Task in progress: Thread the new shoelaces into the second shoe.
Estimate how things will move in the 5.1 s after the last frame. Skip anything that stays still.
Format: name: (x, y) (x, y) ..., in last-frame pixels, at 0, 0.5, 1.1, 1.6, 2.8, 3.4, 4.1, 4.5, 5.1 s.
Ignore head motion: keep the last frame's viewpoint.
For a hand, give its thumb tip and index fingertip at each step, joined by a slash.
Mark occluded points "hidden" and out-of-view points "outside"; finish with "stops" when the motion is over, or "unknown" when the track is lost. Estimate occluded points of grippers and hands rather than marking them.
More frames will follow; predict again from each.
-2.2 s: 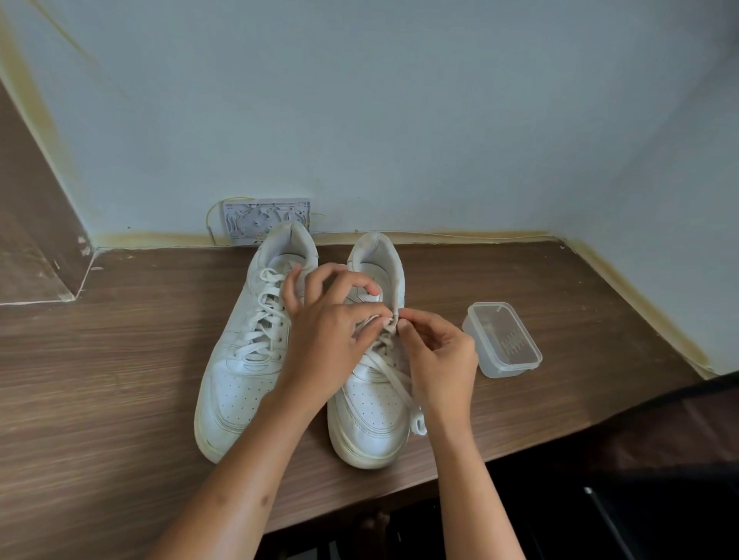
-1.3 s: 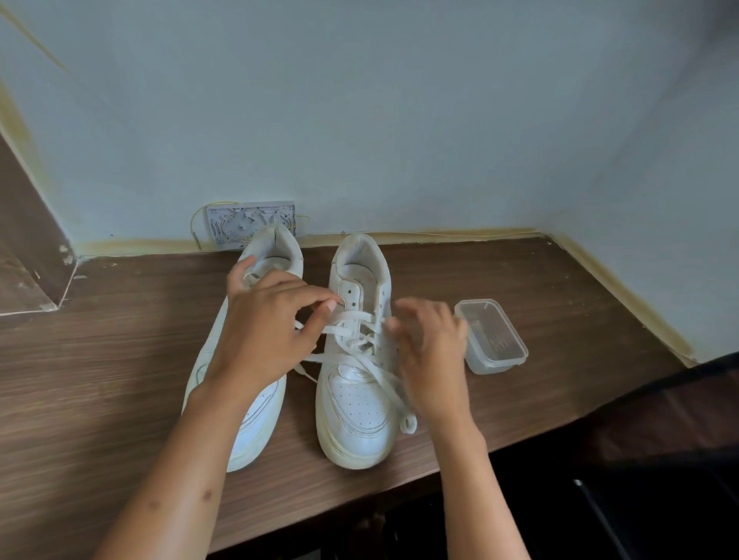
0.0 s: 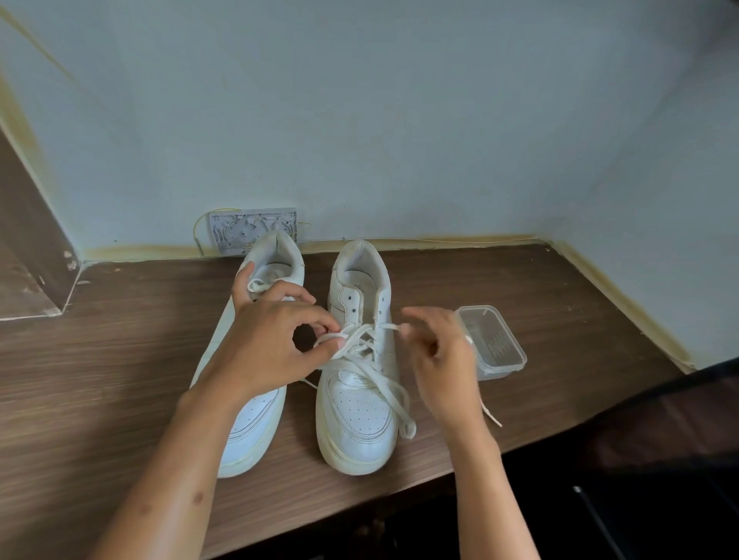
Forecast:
white shoelace: (360, 344) (361, 343) (362, 349) (359, 363) (362, 338) (362, 346) stops
left hand: (346, 335)/(340, 335) (347, 326)/(334, 333) (333, 332)/(317, 334) (357, 326)/(359, 292) (293, 300)/(286, 303) (333, 313)/(333, 318) (365, 308)/(364, 305) (368, 311)/(375, 314) (355, 295)/(370, 284)
right hand: (405, 328)/(403, 309) (449, 330)/(457, 308) (410, 333)/(403, 338) (365, 334)/(363, 332) (437, 350)/(426, 362) (415, 339)/(423, 323) (371, 313)/(391, 311) (383, 316)/(399, 312) (400, 309)/(393, 312)

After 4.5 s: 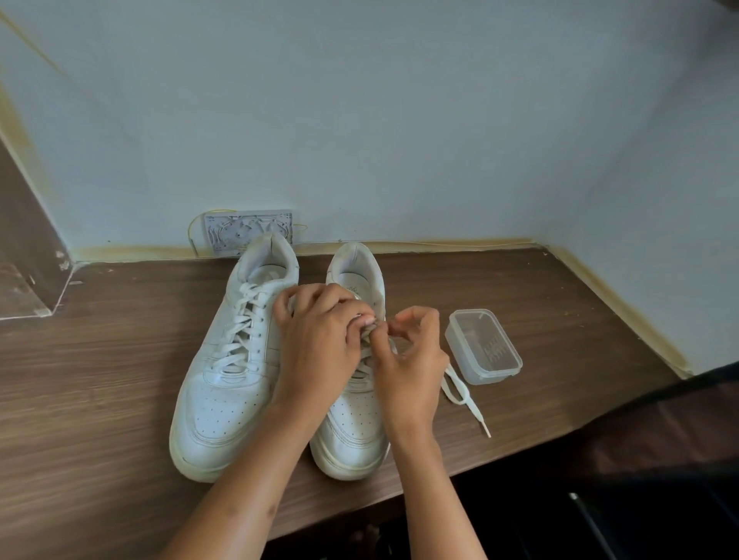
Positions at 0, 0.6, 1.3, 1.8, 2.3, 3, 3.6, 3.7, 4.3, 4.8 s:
left hand: (362, 313)/(370, 317) (349, 297)/(364, 286) (315, 313)/(356, 294) (315, 314)/(357, 294) (316, 313)/(359, 292) (318, 312)/(356, 292) (323, 308)/(355, 292) (324, 308)/(356, 290) (330, 306)/(361, 289) (326, 316)/(353, 293)
right hand: (377, 319)/(393, 315) (394, 312)/(388, 314) (415, 312)/(414, 318) (379, 322)/(379, 313) (464, 295)/(465, 296) (392, 324)/(389, 312) (419, 299)/(413, 290) (448, 304)/(449, 292) (473, 444)/(453, 438) (379, 321)/(379, 315)

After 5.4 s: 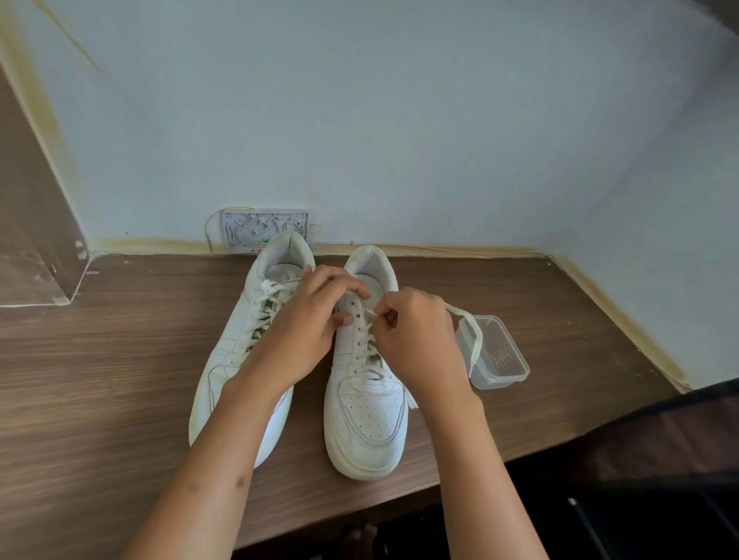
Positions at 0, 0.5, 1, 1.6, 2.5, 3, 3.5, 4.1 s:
left hand: (336, 316)/(364, 294) (344, 314)/(366, 292) (352, 311)/(352, 311) (362, 315)/(358, 319) (274, 271)/(266, 271) (290, 268)/(289, 275) (364, 310)/(358, 297) (327, 296)/(361, 280)
right hand: (391, 318)/(385, 328) (368, 317)/(358, 308) (348, 380)/(469, 326) (353, 378)/(471, 331) (352, 379)/(462, 331) (353, 380)/(460, 335) (364, 375)/(445, 330) (475, 371)/(462, 338)

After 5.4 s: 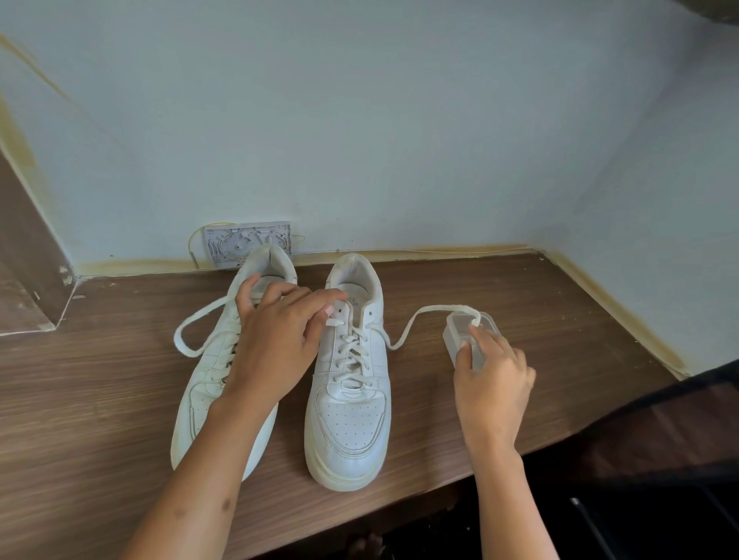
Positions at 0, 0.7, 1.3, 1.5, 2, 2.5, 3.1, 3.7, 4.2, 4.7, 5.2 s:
white shoelace: (352, 349) (354, 350) (349, 351) (349, 348) (350, 349) (350, 339) (351, 339) (349, 339) (347, 340) (347, 338) (343, 333)
left hand: (324, 310)/(341, 296) (305, 313)/(339, 291) (328, 317)/(354, 304) (329, 316)/(349, 302) (330, 317)/(346, 296) (225, 263)/(225, 258) (210, 263)/(210, 264) (231, 262)/(224, 263) (319, 309)/(320, 301) (309, 327)/(316, 328) (387, 323)/(407, 320)
right hand: (467, 347)/(471, 326) (427, 386)/(408, 371) (400, 330)/(396, 327) (359, 317)/(355, 311) (344, 314)/(338, 304) (340, 373)/(447, 322) (340, 375)/(438, 328) (339, 377)/(430, 329) (340, 378)/(427, 333) (345, 371)/(428, 338) (337, 359)/(345, 324)

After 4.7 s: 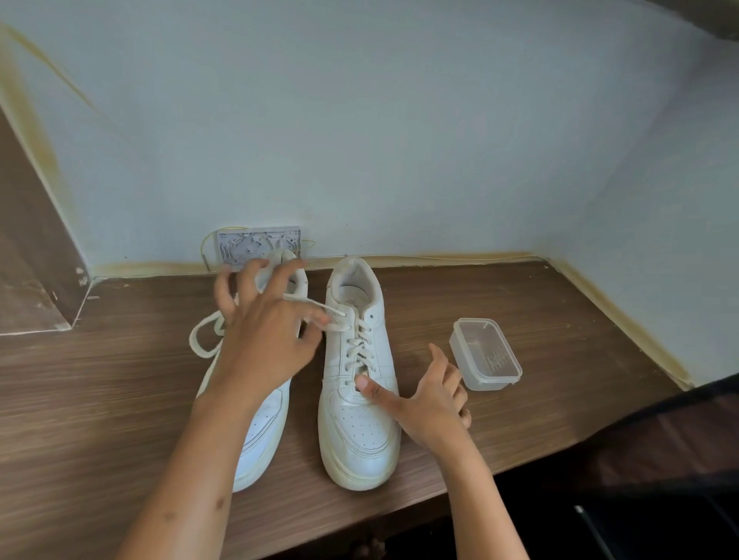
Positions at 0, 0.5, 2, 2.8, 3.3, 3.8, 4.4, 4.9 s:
white shoelace: (358, 343) (359, 338) (360, 361) (359, 368) (359, 370) (363, 357) (357, 359) (367, 371)
left hand: (321, 331)/(327, 332) (401, 329)/(420, 326) (334, 318)/(366, 314) (338, 320)/(364, 326) (358, 326)/(382, 329) (371, 316)/(376, 306) (357, 307)/(363, 302) (357, 324)/(373, 322)
right hand: (356, 375)/(436, 344) (351, 363)/(357, 329) (416, 392)/(415, 408) (440, 478)/(430, 442) (422, 391)/(420, 390) (399, 326)/(400, 306) (369, 314)/(371, 310) (379, 317)/(396, 316)

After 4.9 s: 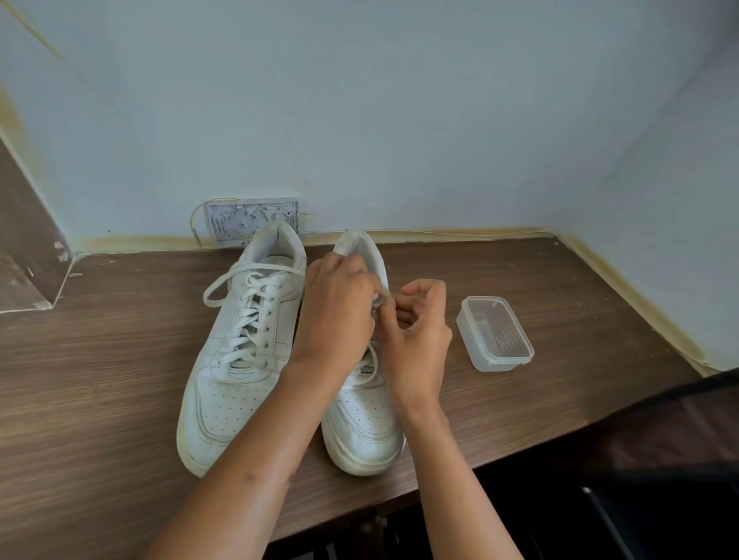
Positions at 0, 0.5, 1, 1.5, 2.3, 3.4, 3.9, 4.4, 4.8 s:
white shoelace: (371, 352) (367, 337) (364, 323) (365, 321) (365, 320) (365, 325) (369, 370) (367, 358) (359, 350)
left hand: (360, 303)/(378, 300) (375, 287)/(391, 245) (340, 279)/(366, 275) (343, 280)/(363, 275) (341, 288)/(343, 281) (343, 288)/(346, 294) (367, 369)/(379, 371) (372, 373)/(381, 357) (356, 351)/(350, 336)
right hand: (384, 295)/(402, 294) (390, 297)/(385, 291) (466, 312)/(463, 300) (488, 318)/(480, 315) (433, 298)/(440, 284) (399, 310)/(395, 322) (367, 424)/(353, 428) (383, 334)/(361, 322) (366, 350)/(350, 328)

